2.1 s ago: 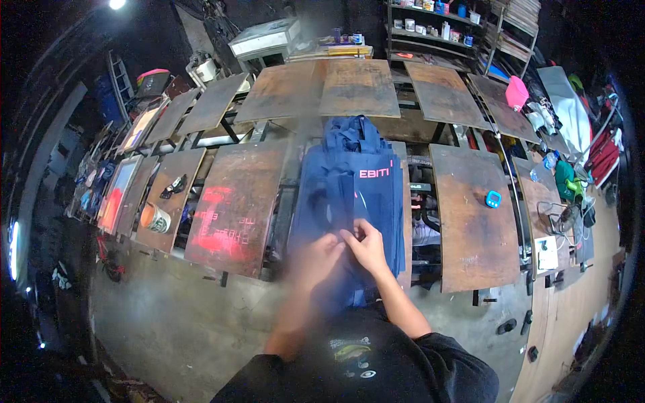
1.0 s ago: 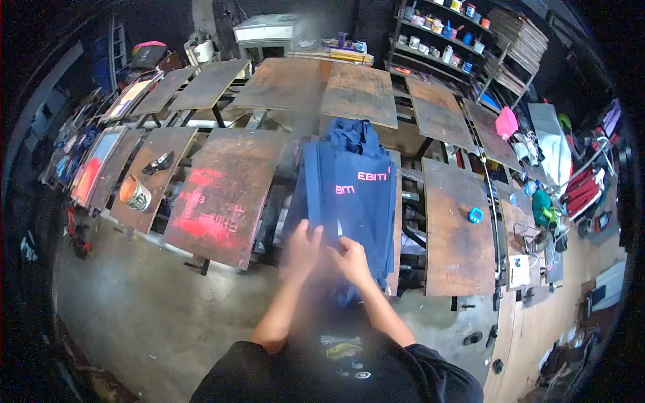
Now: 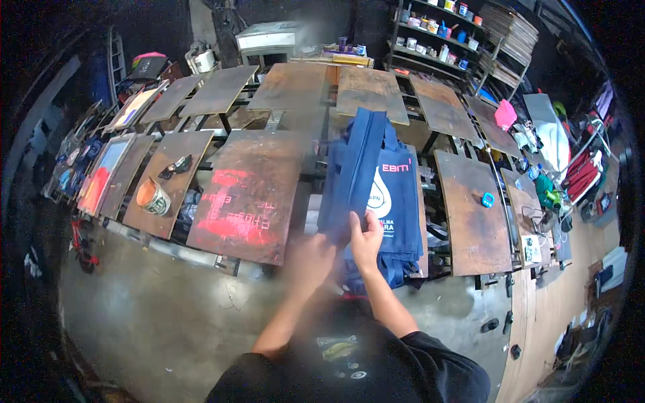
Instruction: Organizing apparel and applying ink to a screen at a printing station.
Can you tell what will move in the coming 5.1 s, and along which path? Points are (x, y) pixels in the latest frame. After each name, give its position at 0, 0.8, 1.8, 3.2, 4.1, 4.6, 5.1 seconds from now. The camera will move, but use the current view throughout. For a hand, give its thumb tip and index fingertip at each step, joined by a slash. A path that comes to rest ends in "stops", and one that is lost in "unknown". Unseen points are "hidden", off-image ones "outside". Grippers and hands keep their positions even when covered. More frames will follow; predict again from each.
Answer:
navy printed tote bag: (353, 186) (372, 203) (384, 193) (355, 192) (354, 194) (377, 196) (394, 190)
left hand: (330, 246)/(324, 241) (372, 256)/(369, 247) (391, 260)/(383, 250) (336, 237)/(329, 227) (341, 235)/(341, 230) (384, 221)/(387, 215) (407, 207)/(408, 204)
right hand: (352, 214)/(354, 213) (389, 216)/(389, 221) (405, 189)/(402, 181) (348, 227)/(349, 213) (359, 231)/(364, 209) (391, 226)/(393, 220) (415, 210)/(417, 208)

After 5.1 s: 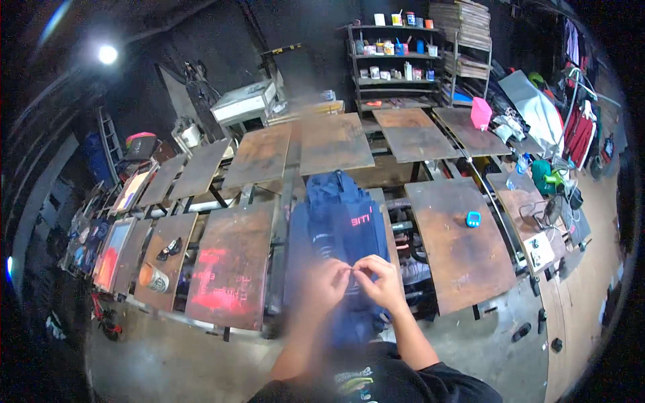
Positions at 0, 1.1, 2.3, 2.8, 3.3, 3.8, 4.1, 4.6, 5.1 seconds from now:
navy printed tote bag: (328, 257) (325, 251) (322, 262) (333, 259) (343, 264) (340, 273) (343, 276) (278, 328) (235, 396)
left hand: (346, 271)/(346, 268) (336, 268)/(336, 266) (333, 279)/(334, 264) (356, 279)/(360, 269) (375, 299)/(383, 291) (378, 317)/(384, 314) (377, 332)/(385, 327) (285, 383)/(256, 362) (232, 401)/(237, 395)
right hand: (356, 272)/(357, 269) (346, 271)/(347, 270) (343, 281)/(341, 272) (365, 274)/(364, 262) (390, 244)/(391, 239) (380, 270)/(380, 269) (382, 271)/(379, 267) (279, 363)/(274, 356) outside/(238, 398)

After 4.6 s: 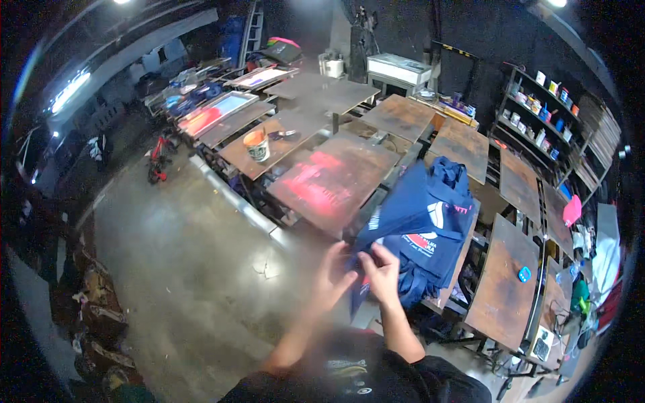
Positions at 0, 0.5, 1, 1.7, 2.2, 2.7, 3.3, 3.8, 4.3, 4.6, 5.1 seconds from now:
navy printed tote bag: (388, 227) (279, 270) (243, 261) (248, 262) (256, 221) (287, 185) (261, 179) (247, 187) (252, 196) (266, 192) (321, 184)
left hand: (355, 276)/(343, 245) (269, 275)/(276, 273) (245, 280)/(252, 280) (252, 277)/(252, 274) (261, 241)/(261, 238) (284, 221)/(282, 211) (249, 200)/(248, 190) (232, 217)/(238, 202) (239, 214)/(243, 201) (254, 204)/(260, 195) (297, 216)/(306, 195)
right hand: (362, 257)/(361, 249) (283, 281)/(284, 273) (260, 283)/(261, 278) (252, 281)/(255, 274) (261, 223)/(263, 224) (290, 187)/(288, 185) (253, 197)/(257, 192) (245, 202)/(251, 196) (242, 207)/(250, 202) (260, 199)/(267, 194) (321, 192)/(326, 187)

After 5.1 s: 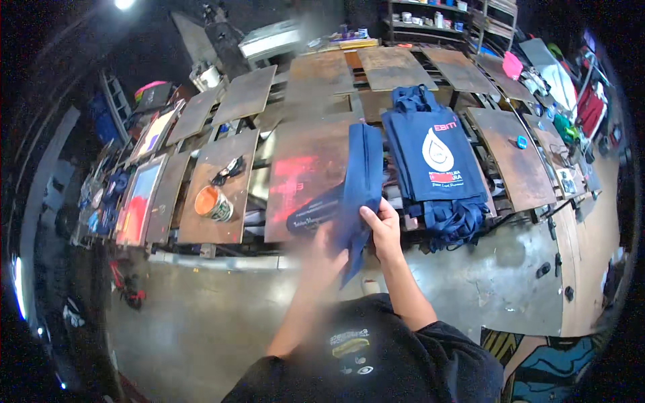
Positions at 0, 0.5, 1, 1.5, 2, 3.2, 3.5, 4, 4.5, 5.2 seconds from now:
navy printed tote bag: (348, 199) (408, 162) (333, 179) (310, 208) (308, 198) (279, 200) (300, 199) (337, 194) (360, 152) (296, 193)
left hand: (348, 251)/(335, 222) (367, 214)/(364, 197) (305, 228)/(303, 218) (287, 238)/(286, 232) (290, 226)/(285, 210) (236, 187)/(236, 181) (257, 196)/(256, 191) (285, 180)/(280, 174) (303, 192)/(301, 189) (259, 198)/(269, 194)
right hand: (361, 208)/(359, 199) (397, 181)/(399, 169) (315, 221)/(313, 197) (320, 207)/(320, 201) (304, 215)/(300, 211) (320, 183)/(321, 177) (345, 178)/(346, 171) (380, 172)/(378, 167) (383, 130)/(374, 122) (316, 205)/(317, 199)

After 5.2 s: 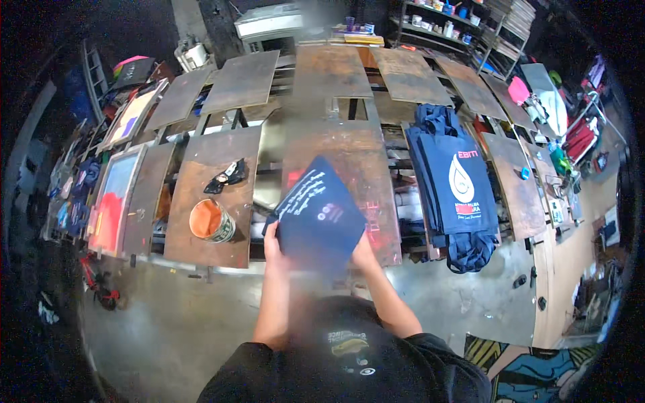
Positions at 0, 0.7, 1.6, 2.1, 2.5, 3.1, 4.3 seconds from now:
navy printed tote bag: (319, 217) (298, 261) (316, 179) (322, 196) (322, 204) (322, 216) (320, 213)
left hand: (274, 220)/(286, 215) (247, 240)/(263, 237) (284, 208)/(284, 198) (290, 226)/(279, 214) (284, 251)/(277, 242) (285, 260)/(280, 257) (281, 258)/(278, 256)
right hand: (341, 231)/(339, 222) (364, 247)/(365, 238) (356, 207)/(359, 200) (357, 233)/(362, 228) (363, 251)/(370, 248) (366, 262)/(374, 261) (364, 259)/(370, 261)

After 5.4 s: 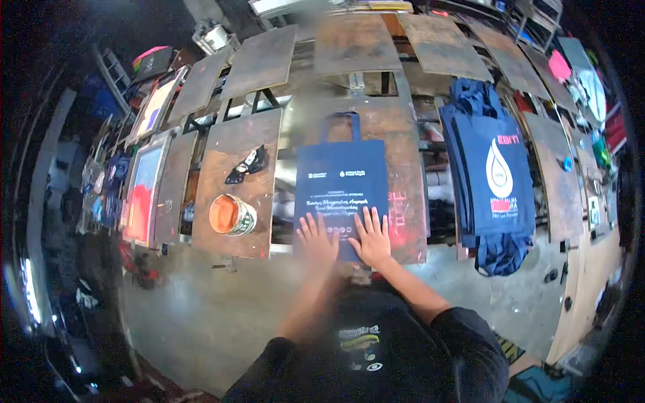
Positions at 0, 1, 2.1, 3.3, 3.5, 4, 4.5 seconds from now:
left hand: (336, 231)/(317, 214) (342, 231)/(321, 215) (339, 232)/(319, 216) (337, 229)/(316, 213) (336, 229)/(316, 212) (339, 231)/(323, 213) (320, 251)/(315, 230)
right hand: (350, 239)/(358, 214) (322, 181)/(322, 160) (335, 172)/(335, 150) (351, 188)/(361, 165) (348, 226)/(356, 202) (371, 221)/(374, 206) (383, 214)/(379, 209)

